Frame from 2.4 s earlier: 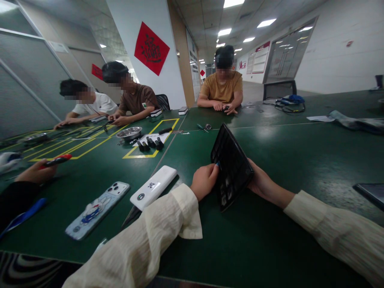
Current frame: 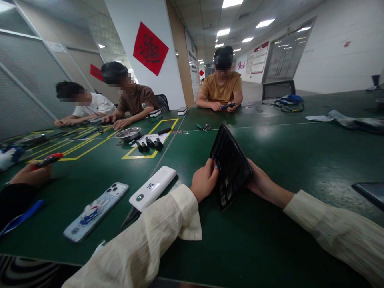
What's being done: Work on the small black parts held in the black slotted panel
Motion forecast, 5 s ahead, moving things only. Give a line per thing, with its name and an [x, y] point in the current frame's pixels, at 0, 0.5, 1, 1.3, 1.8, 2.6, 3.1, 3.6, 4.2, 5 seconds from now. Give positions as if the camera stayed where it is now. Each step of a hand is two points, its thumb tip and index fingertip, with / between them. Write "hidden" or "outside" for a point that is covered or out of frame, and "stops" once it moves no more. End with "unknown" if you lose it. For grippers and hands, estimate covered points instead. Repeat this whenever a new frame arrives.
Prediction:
left hand: [217, 167]/[216, 168] [218, 165]/[218, 175] [217, 165]/[218, 174] [216, 164]/[217, 175] [216, 166]/[217, 175] [216, 165]/[217, 175] [216, 164]/[217, 175] [216, 164]/[215, 176] stops

